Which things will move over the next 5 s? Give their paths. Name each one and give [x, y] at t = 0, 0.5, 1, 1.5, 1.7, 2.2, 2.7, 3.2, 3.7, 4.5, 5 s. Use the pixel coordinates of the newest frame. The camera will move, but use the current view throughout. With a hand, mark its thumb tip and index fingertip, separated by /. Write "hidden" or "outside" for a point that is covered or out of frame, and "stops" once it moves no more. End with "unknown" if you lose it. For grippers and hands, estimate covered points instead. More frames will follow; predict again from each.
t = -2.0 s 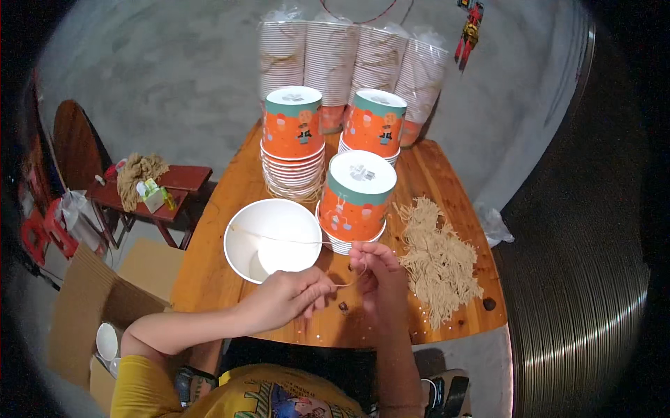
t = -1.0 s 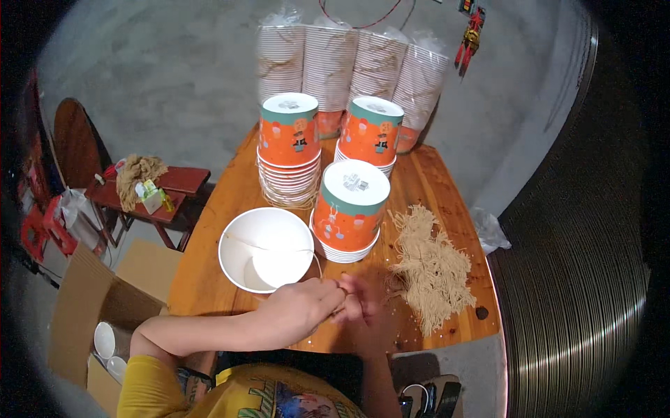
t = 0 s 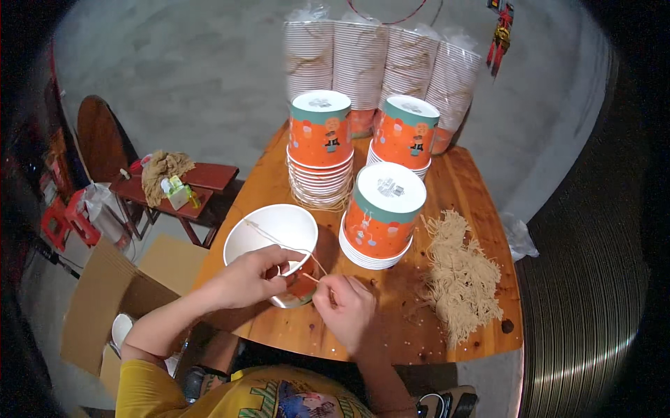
orange Halloween paper bucket: [273, 253] [274, 253] [275, 253] [282, 255] [284, 256] [288, 258] stops
piece of jute twine: [305, 252] [305, 253] [306, 253] [318, 267] [330, 271] [328, 270] [323, 269] [290, 252] [332, 259] [332, 278] [333, 278]
left hand: [282, 283]/[299, 258] [286, 285]/[302, 258] [288, 286]/[304, 260] [313, 285]/[314, 280] [310, 276]/[307, 269] [324, 272]/[324, 276] [327, 285]/[332, 270] [337, 277]/[336, 280] [339, 280]/[338, 281] [339, 280]/[341, 280] [326, 286]/[332, 272]
right hand: [319, 290]/[324, 287] [319, 287]/[324, 286] [318, 286]/[321, 286] [326, 287]/[330, 288] [335, 290]/[337, 289] [332, 282]/[335, 277] [332, 273]/[333, 271] [335, 278]/[329, 273] [347, 285]/[352, 276] [332, 294]/[334, 291] [337, 288]/[342, 278]

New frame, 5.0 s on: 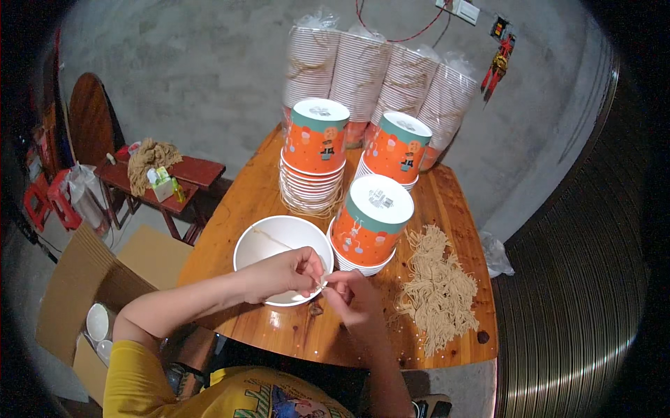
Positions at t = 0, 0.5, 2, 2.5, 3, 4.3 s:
piece of jute twine: [321, 281] [317, 282] [320, 270] [322, 278] [322, 288] [310, 260]
left hand: [314, 288]/[320, 275] [314, 289]/[314, 282] [319, 284]/[315, 262] [321, 285]/[320, 266] [314, 285]/[312, 283] [321, 297]/[319, 291]

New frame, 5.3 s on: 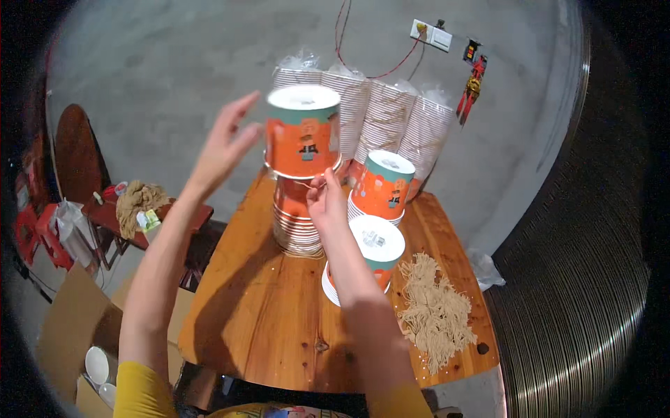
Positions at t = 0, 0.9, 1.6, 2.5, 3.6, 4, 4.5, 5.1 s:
orange Halloween paper bucket: [304, 133] [304, 176] [299, 182] stops
orange Halloween paper bucket: [370, 258] [370, 258] [366, 258] [369, 232] [328, 328] [322, 348] [338, 314] [280, 294]
orange Halloween paper bucket: hidden hidden hidden hidden [334, 284] [346, 297] [425, 308] [397, 307]
left hand: [252, 126]/[250, 97] [296, 177]/[296, 152] [346, 268]/[345, 233] [370, 236]/[348, 207] [289, 348]/[297, 357] [299, 357]/[315, 332] [282, 337]/[293, 322] [260, 330]/[266, 323]
right hand: [328, 171]/[323, 173] [390, 312]/[383, 304] [399, 333]/[403, 330] [386, 327]/[387, 320] [365, 292]/[359, 281] [372, 293]/[373, 289] [444, 334]/[450, 330] [388, 334]/[393, 326]

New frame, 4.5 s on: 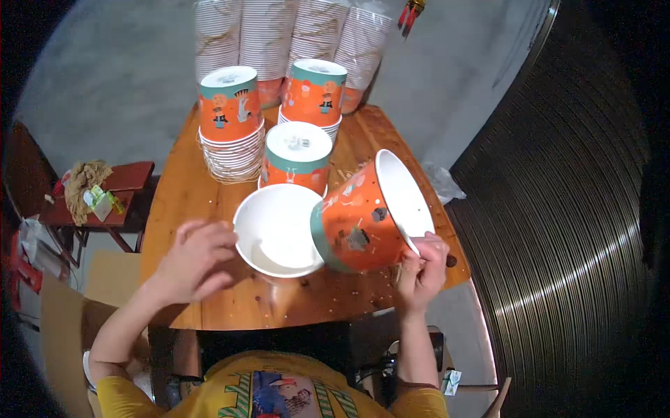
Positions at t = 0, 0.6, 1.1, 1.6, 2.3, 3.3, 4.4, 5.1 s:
orange Halloween paper bucket: [281, 236] [215, 225] stops
orange Halloween paper bucket: [373, 214] [344, 220] [335, 217] [335, 217] [329, 225] [322, 228] [320, 236] [334, 237]
piece of jute twine: hidden hidden [354, 277] [311, 301] [331, 292] [356, 256] [354, 268] [361, 249]
left hand: [226, 274]/[232, 254] [203, 270]/[206, 261] [207, 268]/[209, 253] [287, 325]/[298, 299] [322, 295]/[324, 275] [330, 259]/[345, 238] [349, 264]/[346, 262] [366, 267]/[371, 247]
right hand: [404, 247]/[410, 243] [342, 253]/[345, 244] [355, 273]/[362, 269] [313, 310]/[319, 306] [325, 312]/[324, 302] [356, 266]/[361, 258] [353, 269]/[359, 269] [365, 258]/[359, 254]

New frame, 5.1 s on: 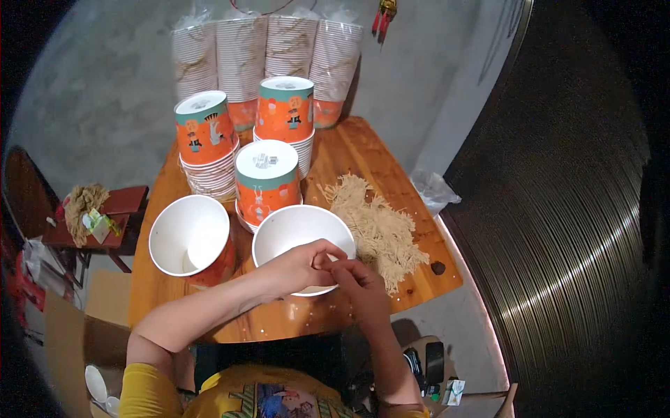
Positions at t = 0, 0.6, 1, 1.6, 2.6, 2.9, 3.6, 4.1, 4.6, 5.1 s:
piece of jute twine: [332, 261] [346, 263] [352, 269] [339, 269] [337, 265] [338, 265] [335, 266] [338, 265] stops
left hand: [336, 280]/[343, 259] [342, 274]/[347, 271] [344, 273]/[346, 277] [334, 272]/[343, 264] [332, 264]/[333, 258] [332, 263]/[329, 260] [332, 264]/[327, 260] [334, 265]/[334, 255] [334, 263]/[336, 245] [335, 261]/[337, 249]
right hand: [336, 270]/[331, 266] [351, 261]/[349, 254] [361, 270]/[363, 264] [338, 280]/[343, 276] [343, 268]/[349, 265] [342, 268]/[349, 265] [340, 270]/[348, 267] [342, 267]/[349, 265] [345, 263]/[351, 256] [344, 263]/[349, 257]

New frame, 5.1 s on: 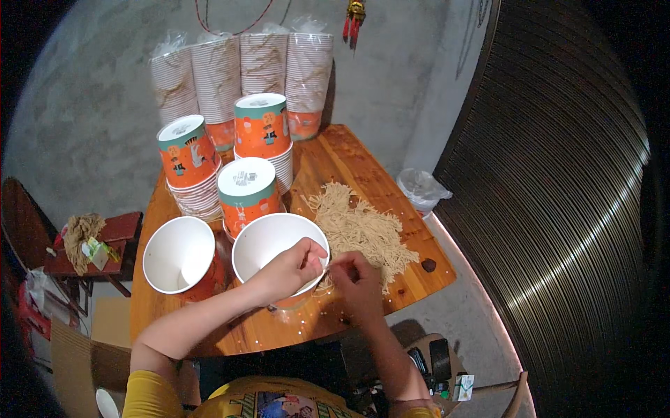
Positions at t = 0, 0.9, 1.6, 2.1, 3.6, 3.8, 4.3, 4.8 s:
piece of jute twine: [327, 272] [329, 275] [328, 286] [338, 291] [289, 280] [289, 282] [284, 279] [281, 268]
left hand: [320, 269]/[321, 257] [325, 270]/[318, 268] [322, 275]/[318, 273] [314, 305]/[303, 292] [282, 315]/[278, 307] [268, 320]/[273, 315] [262, 311]/[263, 301] [254, 309]/[260, 302]
right hand: [330, 270]/[334, 264] [336, 266]/[338, 265] [331, 282]/[334, 277] [354, 300]/[355, 296] [290, 258]/[299, 262] [295, 263]/[302, 268] [296, 260]/[303, 263] [294, 247]/[302, 249]

